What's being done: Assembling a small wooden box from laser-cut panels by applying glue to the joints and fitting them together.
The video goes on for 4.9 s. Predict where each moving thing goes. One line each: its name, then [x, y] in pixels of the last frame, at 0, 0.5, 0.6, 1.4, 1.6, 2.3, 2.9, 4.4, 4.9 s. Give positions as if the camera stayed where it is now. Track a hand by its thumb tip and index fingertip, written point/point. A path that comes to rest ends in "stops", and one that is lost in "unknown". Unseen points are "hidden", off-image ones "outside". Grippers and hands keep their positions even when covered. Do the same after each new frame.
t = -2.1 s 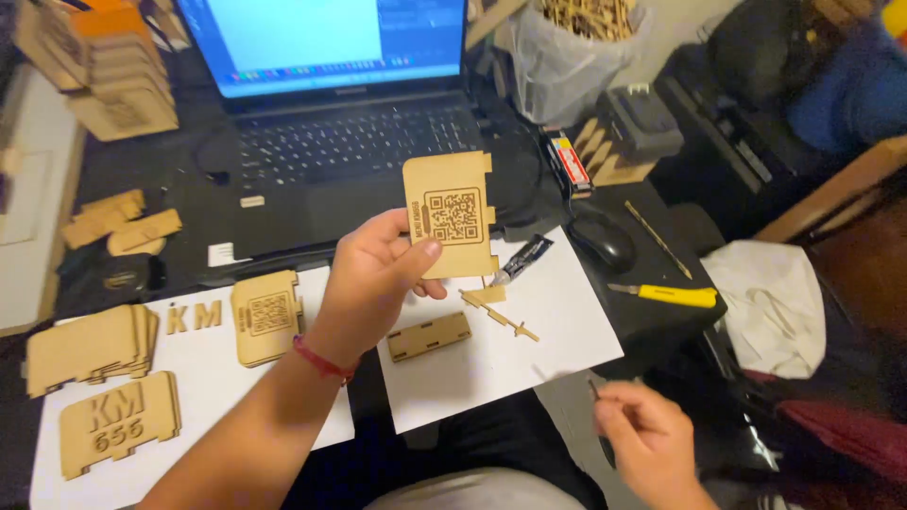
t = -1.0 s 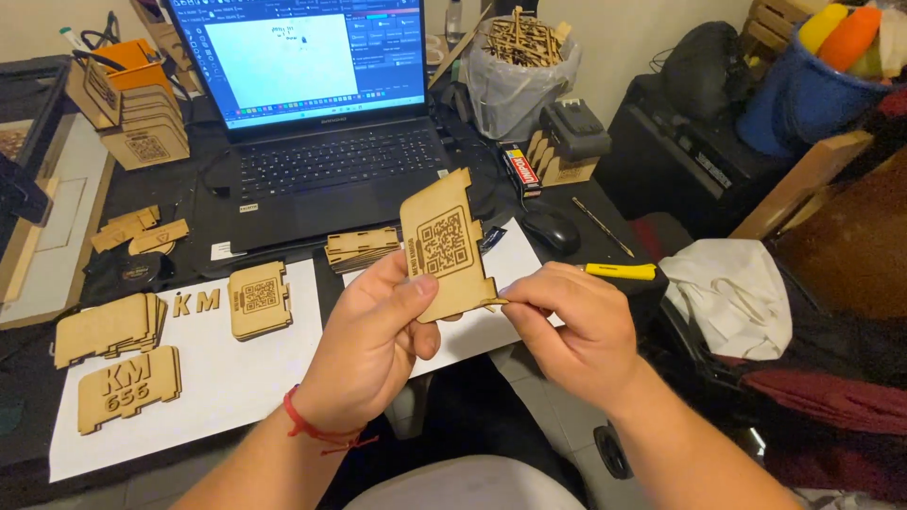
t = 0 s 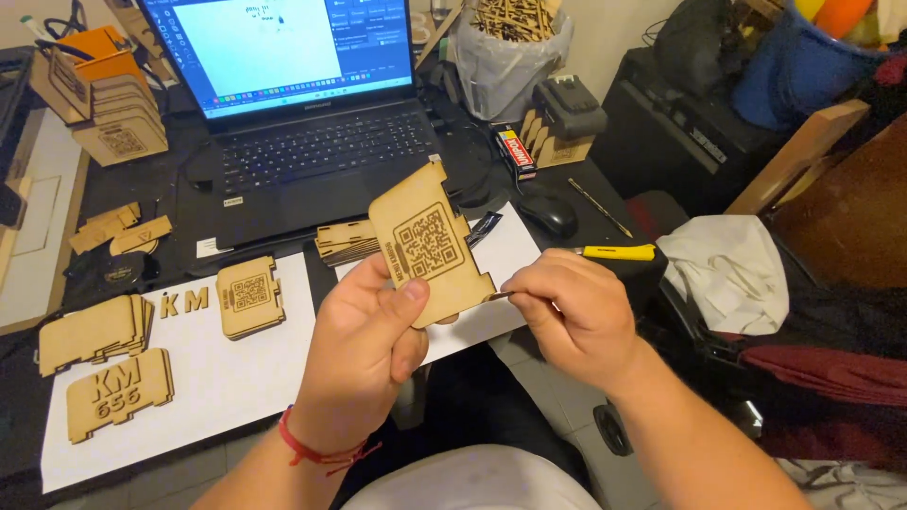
wooden panel with engraved QR code: [429, 244] [433, 249] [429, 248] [420, 237] [411, 242] [375, 293] [373, 268] [391, 293] [387, 300]
small thin glue applicator stick: [500, 295] [510, 282] [514, 282] [686, 358] [693, 346] [578, 355] [537, 283] hidden hidden
left hand: [420, 283]/[431, 267] [425, 291]/[434, 266] [422, 288]/[432, 265] [415, 274]/[425, 258] [404, 280]/[424, 264] [384, 307]/[427, 317] [352, 286]/[356, 258] [385, 294]/[364, 300] [379, 321]/[368, 291]
right hand: [516, 294]/[509, 293] [527, 286]/[521, 292] [533, 289]/[527, 296] [676, 367]/[657, 345] [692, 365]/[675, 335] [587, 366]/[577, 345] [554, 291]/[551, 292] [417, 279]/[406, 272] [408, 282]/[401, 279]

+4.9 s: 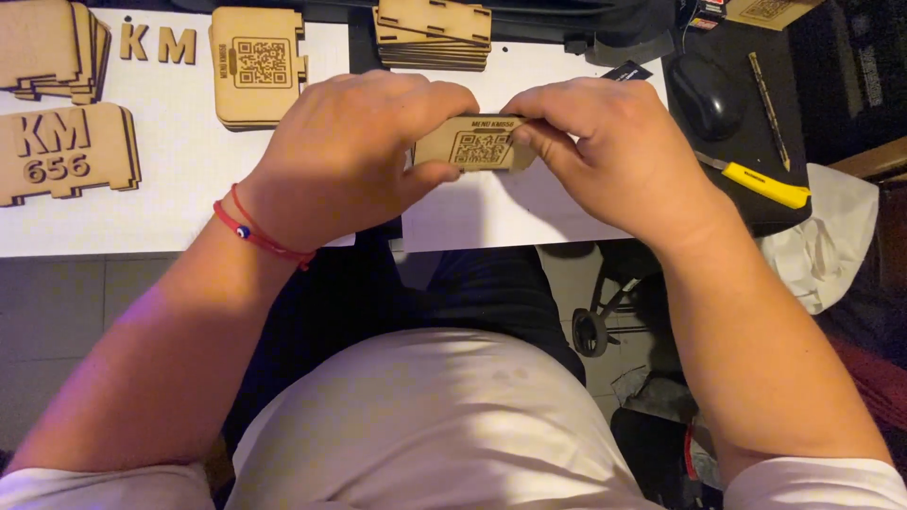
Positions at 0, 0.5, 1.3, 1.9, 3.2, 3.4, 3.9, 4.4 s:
wooden panel with engraved QR code: [479, 146] [498, 157] [509, 169] [513, 213] [476, 148] stops
left hand: [456, 173]/[457, 121] [469, 124]/[464, 120] [510, 155]/[523, 127] [488, 214]/[524, 180] [439, 134]/[451, 129] [441, 137]/[449, 133] [439, 139]/[443, 135] [440, 141]/[443, 139]
right hand: [519, 129]/[509, 120] [544, 128]/[521, 119] [539, 144]/[530, 134] [536, 173]/[555, 162] [524, 139]/[495, 110] [518, 137]/[495, 128] stops

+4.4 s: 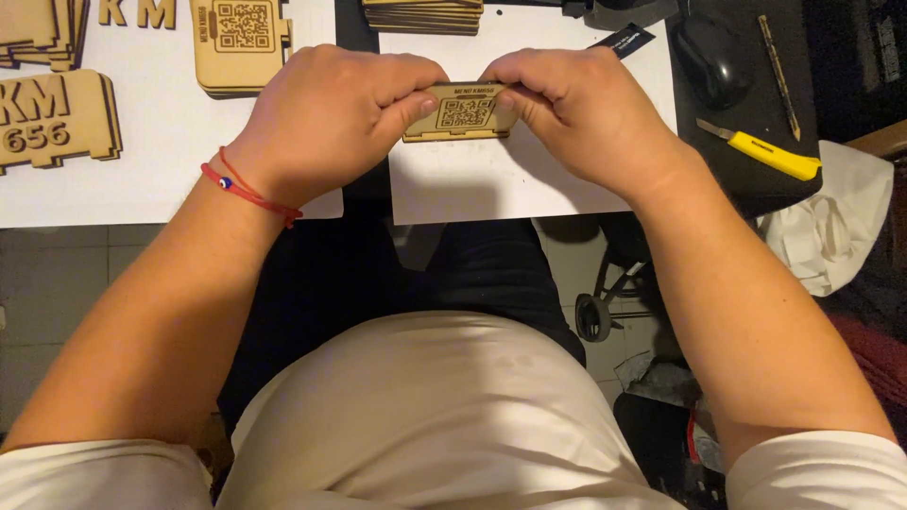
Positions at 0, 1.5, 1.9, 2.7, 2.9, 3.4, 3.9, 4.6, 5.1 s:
left hand: [427, 101]/[432, 99] [430, 98]/[435, 92] [427, 98]/[433, 92] [427, 94]/[440, 89] [427, 94]/[438, 92] [431, 99]/[435, 98] [433, 105]/[413, 114] [428, 102]/[426, 98] [430, 104]/[420, 108]
right hand: [506, 95]/[487, 89] [507, 102]/[487, 90] [502, 103]/[487, 88] [505, 98]/[490, 88] [504, 97]/[490, 85] [504, 113]/[500, 94] [507, 114]/[504, 101] stops

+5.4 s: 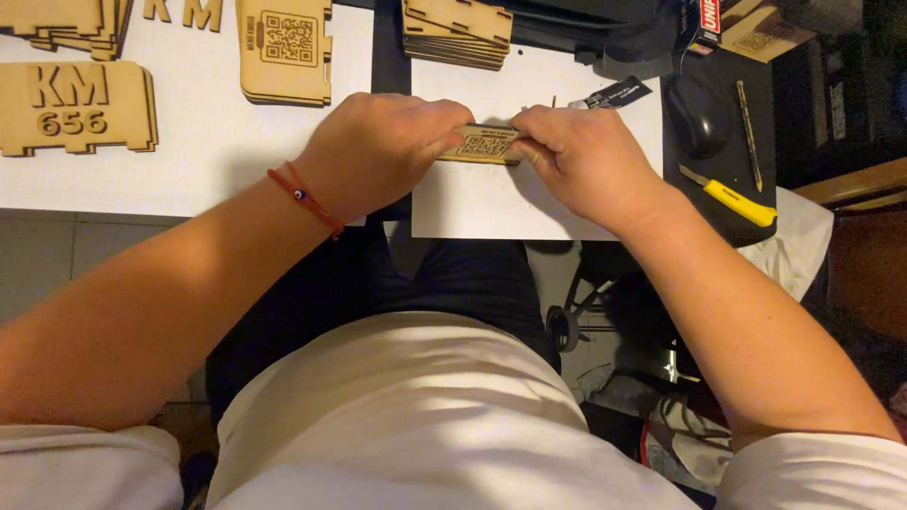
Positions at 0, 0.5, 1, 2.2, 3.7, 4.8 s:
wooden panel with engraved QR code: [482, 143] [500, 146] [497, 149] [497, 147] [474, 38] [459, 219]
slotted wooden base plate: [476, 159] [476, 159] [476, 159] [476, 159] [499, 92] [525, 239]
left hand: [460, 126]/[447, 136] [482, 142]/[452, 141] [454, 136]/[459, 148] [459, 138]/[453, 148] [469, 25]/[472, 38] [432, 131]/[536, 172]
right hand: [516, 148]/[518, 136] [516, 149]/[521, 141] [529, 155]/[529, 144] [530, 150]/[531, 143] [530, 196]/[534, 179] [466, 304]/[539, 149]

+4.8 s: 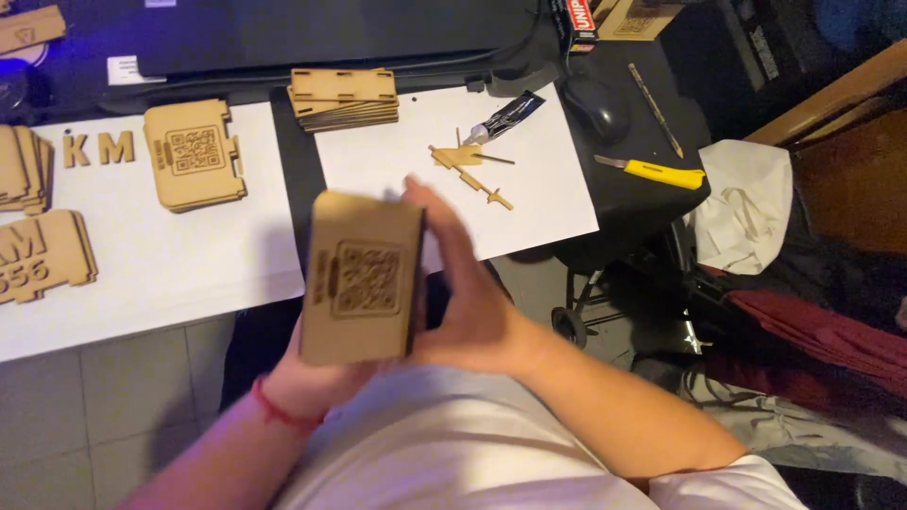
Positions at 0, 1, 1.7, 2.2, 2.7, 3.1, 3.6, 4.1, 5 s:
wooden panel with engraved QR code: [361, 279] [335, 277] [323, 255] [415, 150] [388, 155] [409, 184] [423, 206] [442, 214] [443, 214]
slotted wooden base plate: [418, 283] [387, 267] [371, 248] [430, 181] [432, 168] [466, 200] [485, 217] [505, 222] [513, 226]
long notched wooden scrap strip: [471, 178] [460, 170] [462, 162] [467, 159] [528, 125] [503, 137] [510, 192] [520, 242] [535, 236]
left hand: [310, 212]/[425, 216] [286, 292]/[350, 262] [279, 257]/[339, 234] [384, 122]/[438, 145] [339, 135]/[412, 128] [352, 176]/[436, 160] [365, 198]/[463, 183] [384, 207]/[478, 182] [372, 204]/[480, 191]
right hand: [387, 354]/[418, 197] [474, 188]/[474, 180] [491, 176]/[482, 176] [493, 165]/[481, 167] [549, 147]/[537, 157] [534, 161]/[527, 141] [541, 203]/[531, 195] [559, 253]/[538, 245] [572, 242]/[566, 255]

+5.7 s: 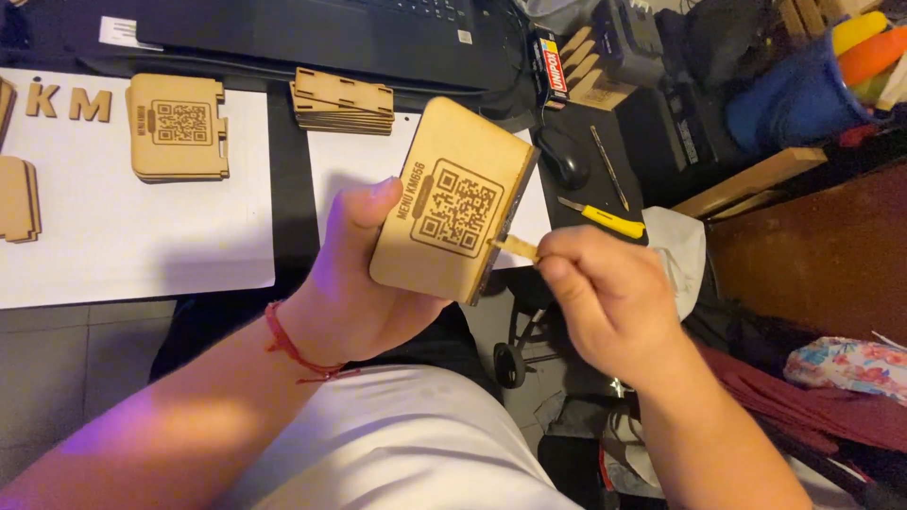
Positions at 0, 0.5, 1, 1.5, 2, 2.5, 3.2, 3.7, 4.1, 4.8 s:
wooden panel with engraved QR code: [452, 203] [457, 208] [469, 217] [477, 221] [484, 224] [479, 230] [477, 233] [473, 224] [466, 220] [465, 217]
slotted wooden base plate: [505, 227] [497, 217] [452, 191] [459, 203] [459, 208] [457, 212] [454, 217] [447, 209] [446, 205] [444, 194]
long notched wooden scrap strip: [522, 249] [593, 264] [585, 201] [634, 158] [591, 133] [563, 139] [536, 131] [512, 155] [512, 175] [482, 236]
left hand: [398, 186]/[488, 199] [421, 215]/[484, 183] [451, 234]/[480, 165] [480, 244]/[485, 177] [482, 253]/[487, 178] [480, 254]/[491, 196] [476, 260]/[487, 198] [472, 254]/[486, 207] [471, 249]/[486, 200] [473, 233]/[486, 187]
right hand: [550, 266]/[542, 274] [590, 289]/[598, 265] [607, 227]/[575, 219] [619, 168]/[636, 149] [571, 135]/[583, 128] [541, 143]/[571, 156] [524, 110]/[545, 122] [499, 136]/[530, 150] [494, 172]/[527, 188] [472, 231]/[503, 243]

